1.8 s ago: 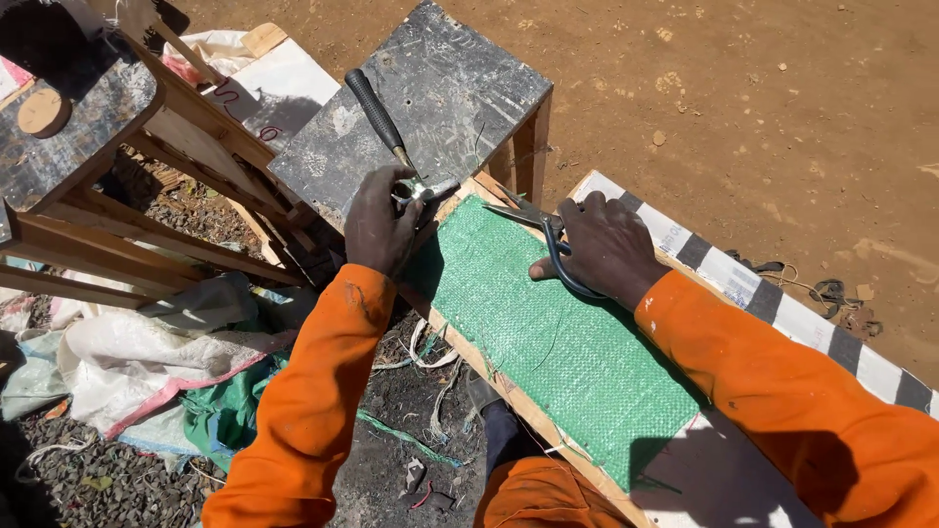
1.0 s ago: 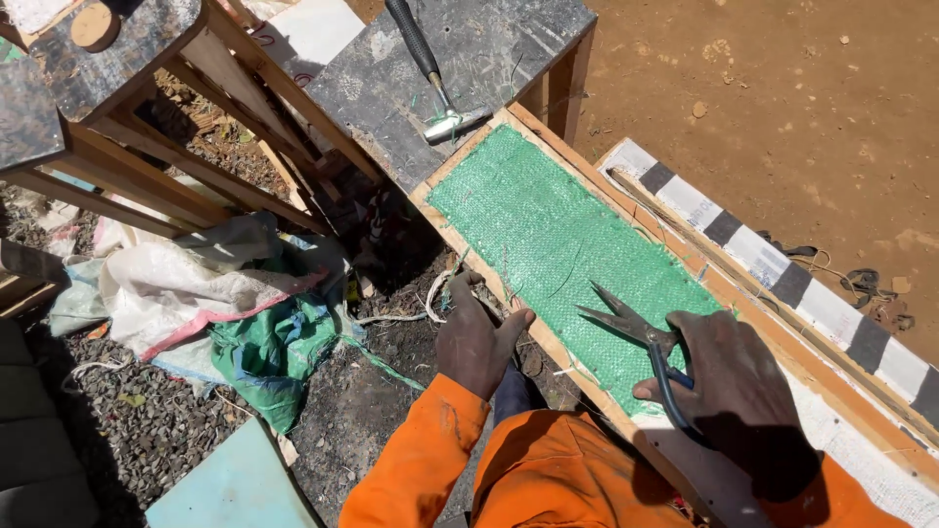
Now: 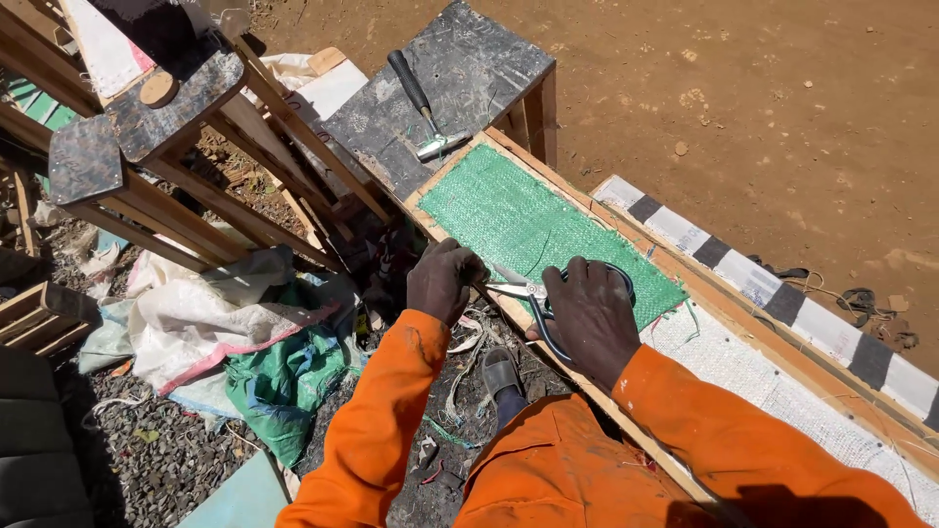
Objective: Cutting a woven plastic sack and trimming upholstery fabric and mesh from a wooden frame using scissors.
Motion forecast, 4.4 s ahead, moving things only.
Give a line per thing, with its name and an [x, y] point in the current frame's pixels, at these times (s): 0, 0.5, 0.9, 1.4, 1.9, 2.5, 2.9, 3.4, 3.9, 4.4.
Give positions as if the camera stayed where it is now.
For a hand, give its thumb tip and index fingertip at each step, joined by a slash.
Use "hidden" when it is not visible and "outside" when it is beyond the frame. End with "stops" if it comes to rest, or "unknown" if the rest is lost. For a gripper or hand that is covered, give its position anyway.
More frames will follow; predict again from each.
large metal scissors with dark blue handles: [537, 296] [524, 294] [514, 265] [487, 257] [484, 246] [471, 239] [493, 263] [661, 364] [614, 386] [606, 386]
left hand: [469, 286]/[474, 278] [446, 238]/[443, 228] [452, 246]/[449, 234] [416, 207]/[405, 220] [432, 243]/[425, 231] [416, 218]/[401, 207] [431, 229]/[429, 219] [512, 313]/[520, 290] [540, 327]/[536, 334] [559, 324]/[552, 331]
right hand: [542, 324]/[554, 278] [529, 319]/[540, 290] [522, 294]/[531, 250] [501, 280]/[505, 254] [494, 272]/[502, 229] [481, 265]/[491, 245] [503, 290]/[513, 251] [643, 419]/[669, 372] [624, 432]/[638, 380] [623, 426]/[633, 397]

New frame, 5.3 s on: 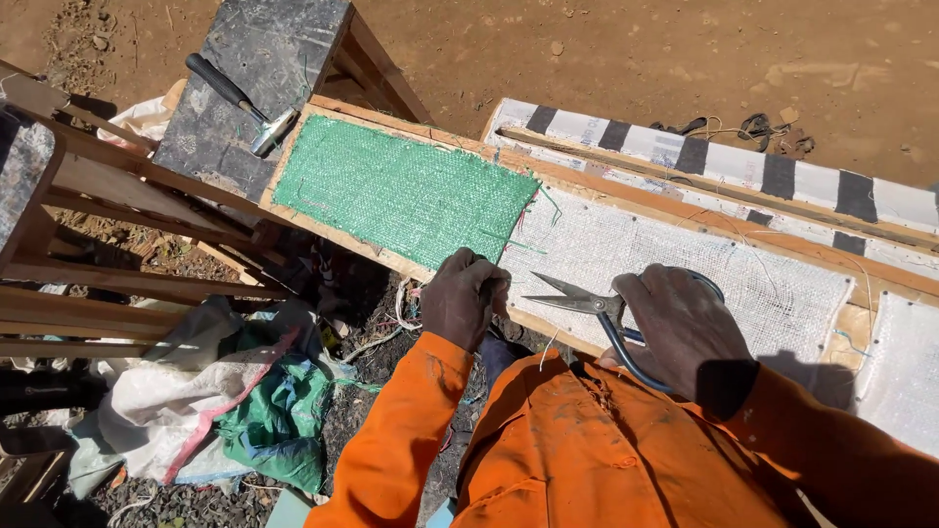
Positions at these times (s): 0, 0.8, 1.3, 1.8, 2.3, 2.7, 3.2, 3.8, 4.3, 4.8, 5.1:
large metal scissors with dark blue handles: [606, 308] [548, 296] [541, 302] [643, 270] [606, 235] [610, 246] [643, 245] [658, 231] [844, 344] [824, 412] [720, 405]
left hand: [504, 280]/[500, 281] [481, 281]/[472, 290] [467, 265]/[463, 262] [519, 218]/[525, 210] [520, 205]/[521, 201] [497, 183]/[485, 179] [529, 191]/[530, 187] [528, 206]/[526, 183] [616, 335]/[636, 340] [596, 355]/[624, 348] [625, 354]/[627, 356]
right hand: [620, 347]/[624, 291] [572, 326]/[563, 277] [545, 339]/[563, 298] [621, 317]/[657, 283] [584, 283]/[631, 228] [600, 285]/[627, 243] [628, 283]/[665, 236] [646, 264]/[673, 229] [826, 360]/[838, 346] [788, 463]/[833, 418] [693, 457]/[730, 396]

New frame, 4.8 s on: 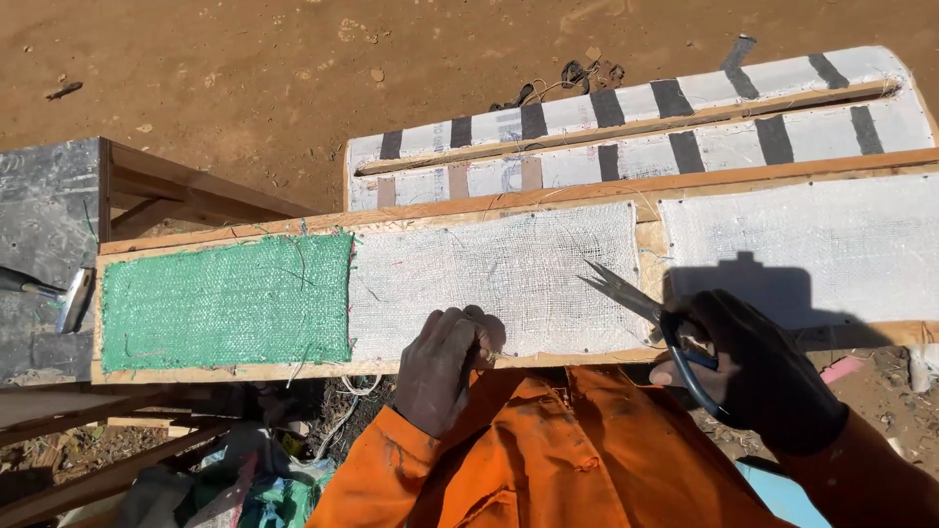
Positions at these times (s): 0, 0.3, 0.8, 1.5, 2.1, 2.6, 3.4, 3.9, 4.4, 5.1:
large metal scissors with dark blue handles: [665, 320] [585, 357] [560, 371] [747, 450] [809, 384] [885, 389] [805, 321] [845, 323] [821, 348] [808, 328]
left hand: [458, 370]/[472, 355] [476, 359]/[476, 361] [384, 366]/[386, 355] [461, 406]/[470, 406] [663, 341]/[666, 328] [732, 377]/[731, 353] [768, 332]/[763, 338] [767, 355]/[757, 355] [709, 394]/[696, 394] [660, 356]/[663, 362]
right hand: [657, 379]/[674, 321] [583, 415]/[589, 345] [582, 406]/[585, 363] [737, 467]/[754, 446] [807, 421]/[839, 372] [887, 428]/[912, 375] [836, 343]/[831, 302] [870, 345]/[871, 307] [863, 361]/[852, 330] [835, 363]/[828, 307]

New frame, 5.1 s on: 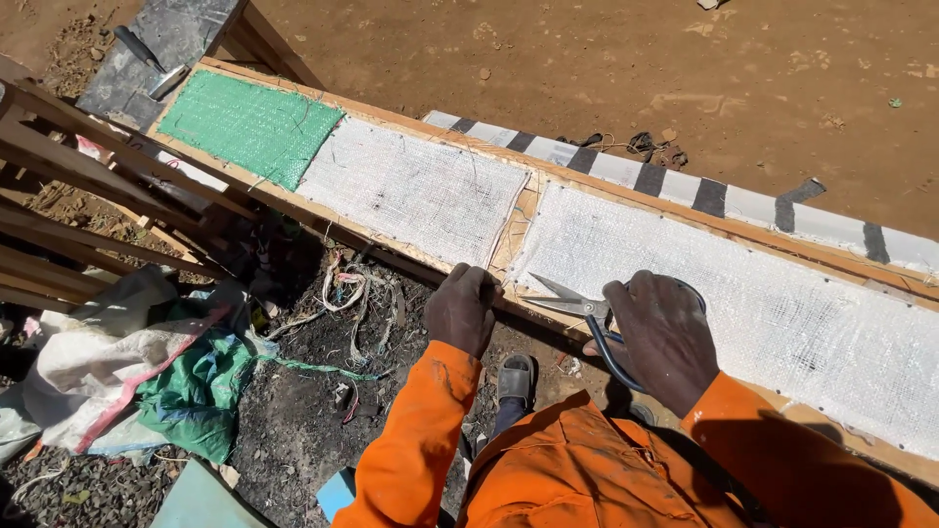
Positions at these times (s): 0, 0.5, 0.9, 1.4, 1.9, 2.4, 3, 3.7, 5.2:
large metal scissors with dark blue handles: [593, 309] [567, 299] [556, 298] [590, 301] [555, 302] [816, 386] [678, 268] [648, 251] outside
left hand: [494, 294]/[490, 297] [496, 291]/[488, 287] [505, 282]/[496, 284] [477, 274]/[467, 250] [479, 262]/[477, 245] [577, 234]/[586, 213] [574, 224]/[575, 221] [603, 214]/[604, 204] outside
right hand: [599, 346]/[613, 299] [585, 329]/[581, 285] [574, 330]/[570, 292] [584, 339]/[604, 286] [577, 332]/[575, 311] [779, 409]/[823, 397] [671, 304]/[701, 261] [654, 284]/[662, 250] outside

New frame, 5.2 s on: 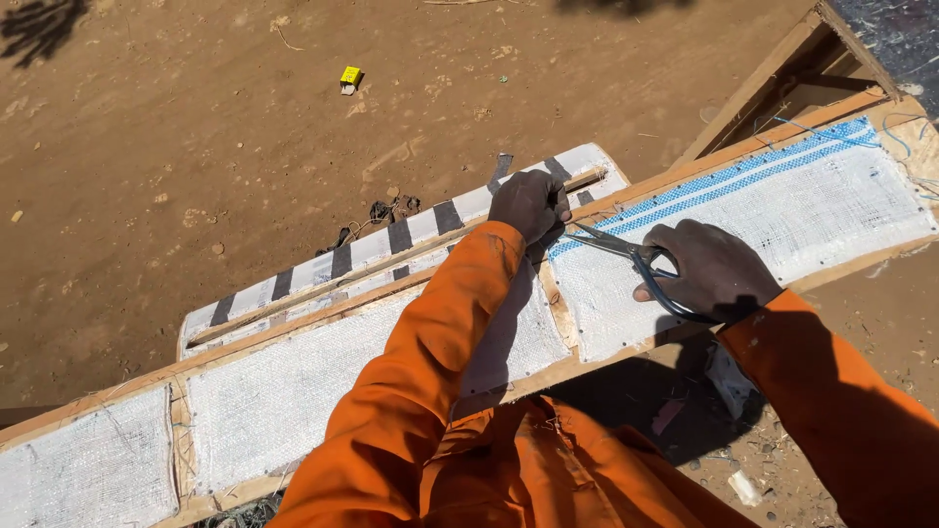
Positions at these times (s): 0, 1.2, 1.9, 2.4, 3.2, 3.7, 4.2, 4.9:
large metal scissors with dark blue handles: [640, 255] [619, 263] [613, 274] [632, 266] [647, 273] [638, 314] [605, 405] [534, 389]
left hand: [547, 212]/[564, 217] [580, 237]/[568, 226] [574, 224]/[559, 224] [567, 214]/[562, 224] [534, 223]/[532, 213] [517, 267]/[521, 247] [486, 381]/[490, 351] [447, 402]/[452, 402]
right hand: [641, 297]/[651, 264] [621, 294]/[630, 261] [611, 299]/[619, 269] [625, 302]/[644, 266] [626, 321]/[662, 276] [623, 355]/[653, 317] [599, 450]/[617, 396] [597, 339]/[617, 356]

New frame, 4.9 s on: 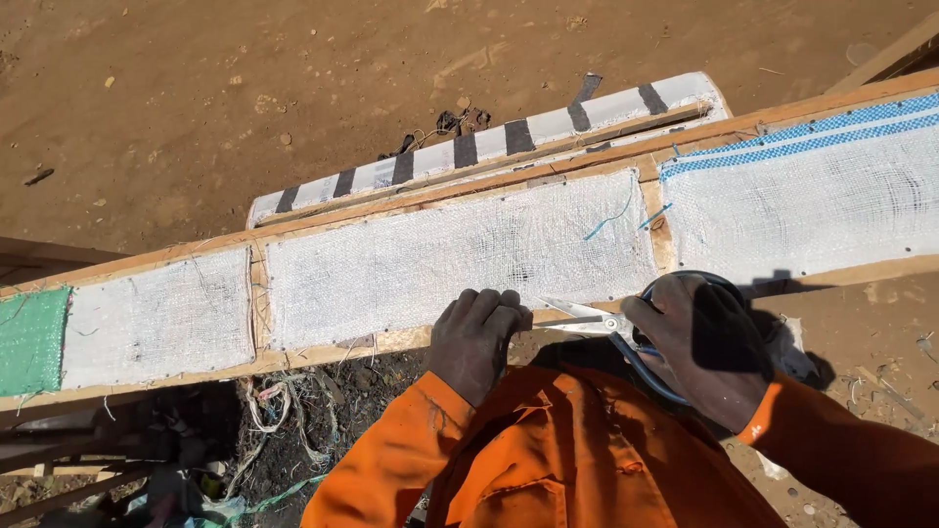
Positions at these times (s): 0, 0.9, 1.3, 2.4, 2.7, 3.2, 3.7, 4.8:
large metal scissors with dark blue handles: [616, 326] [609, 329] [621, 345] [898, 326] outside outside outside outside
left hand: [516, 323]/[522, 324] [541, 314]/[528, 307] [528, 310]/[527, 317] [741, 350]/[755, 283] [763, 364]/[796, 298] [754, 355]/[770, 304] [898, 291]/[887, 242] outside
right hand: [705, 285]/[723, 307] [608, 365]/[609, 324] [619, 400]/[638, 342] [815, 361]/[879, 344] outside outside outside outside

